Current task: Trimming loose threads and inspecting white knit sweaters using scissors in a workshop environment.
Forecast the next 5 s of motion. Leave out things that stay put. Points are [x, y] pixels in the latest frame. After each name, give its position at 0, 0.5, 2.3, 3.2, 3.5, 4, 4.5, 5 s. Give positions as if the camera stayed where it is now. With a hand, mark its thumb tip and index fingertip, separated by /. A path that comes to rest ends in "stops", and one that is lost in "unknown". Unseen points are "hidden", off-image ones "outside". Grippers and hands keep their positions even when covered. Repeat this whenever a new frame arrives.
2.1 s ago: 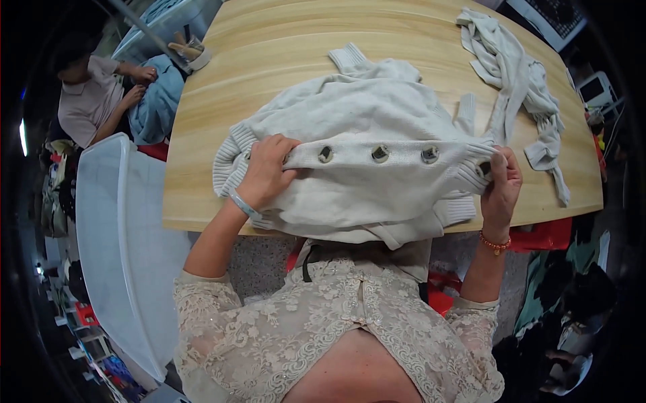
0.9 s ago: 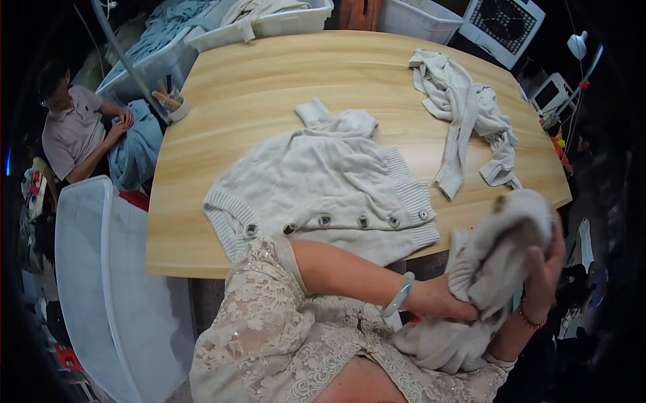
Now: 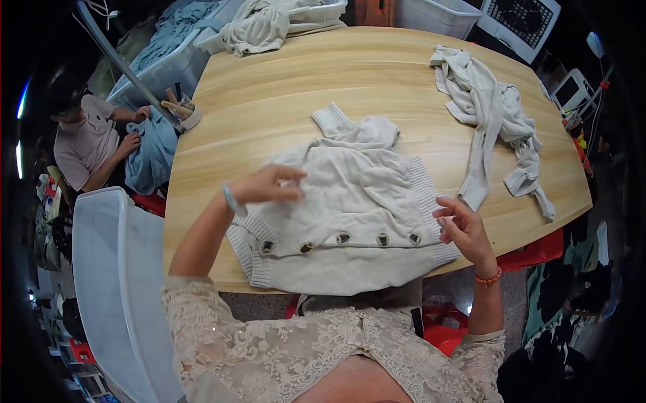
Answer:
white knit buttoned cardigan: [341, 210] [330, 211] [323, 211] [313, 211] [312, 211] [335, 210] [355, 206] [345, 204]
left hand: [298, 196]/[303, 177] [274, 252]/[271, 229] [263, 266]/[257, 245] [263, 249]/[263, 244] [261, 247]/[262, 243] [264, 229]/[263, 218] [261, 237]/[262, 236] [261, 250]/[267, 239]
right hand: [441, 219]/[439, 200] [386, 243]/[385, 214] [442, 212]/[442, 198] [278, 253]/[270, 238] [277, 251]/[278, 245] [276, 254]/[276, 246] [274, 252]/[272, 237] [276, 253]/[277, 237]

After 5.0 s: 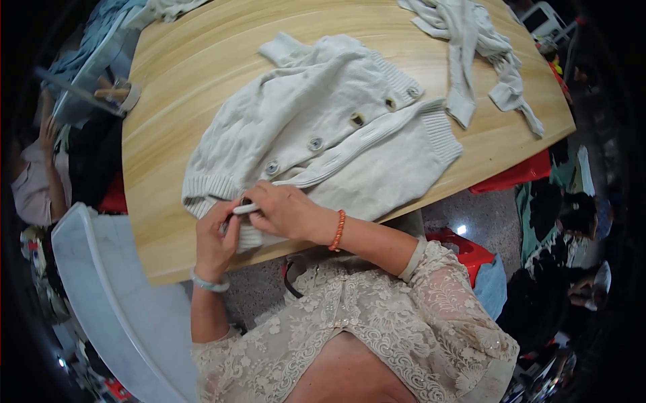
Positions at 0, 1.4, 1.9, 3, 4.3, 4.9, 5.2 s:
left hand: [237, 219]/[239, 203] [273, 173]/[273, 170] [272, 193]/[272, 176] [273, 166]/[271, 156] [281, 171]/[289, 162] [286, 177]/[278, 174] [331, 157]/[333, 145]
right hand: [254, 217]/[250, 198] [292, 194]/[287, 173] [291, 192]/[288, 170] [329, 168]/[324, 162] [308, 176]/[306, 168] [348, 178]/[349, 170] [350, 176]/[349, 166]

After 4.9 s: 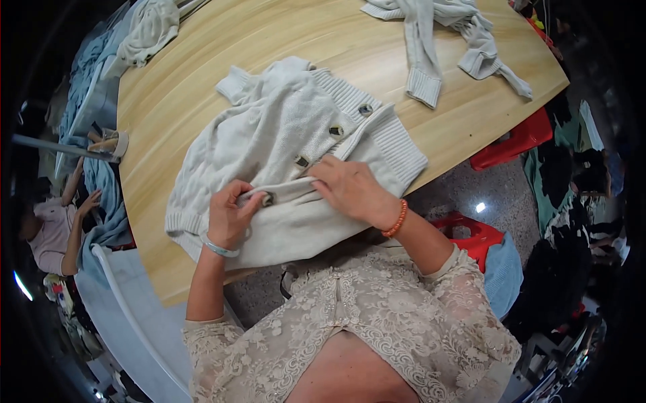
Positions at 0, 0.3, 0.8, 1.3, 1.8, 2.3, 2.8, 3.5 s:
white knit buttoned cardigan: [288, 161] [280, 148] [294, 148] [285, 151] [288, 158] [288, 151] [295, 155] [290, 159]
left hand: [261, 194]/[253, 193] [295, 170]/[293, 158] [302, 160]/[304, 160] [296, 184]/[301, 173] [290, 180]/[283, 176] [331, 151]/[332, 145] [339, 151]/[336, 155] [327, 169]/[333, 164]
right hand: [315, 186]/[315, 178] [318, 184]/[315, 175] [314, 181]/[312, 157] [322, 184]/[313, 171] [335, 179]/[335, 172] [353, 173]/[351, 165] [346, 175]/[347, 156] [355, 176]/[346, 166]

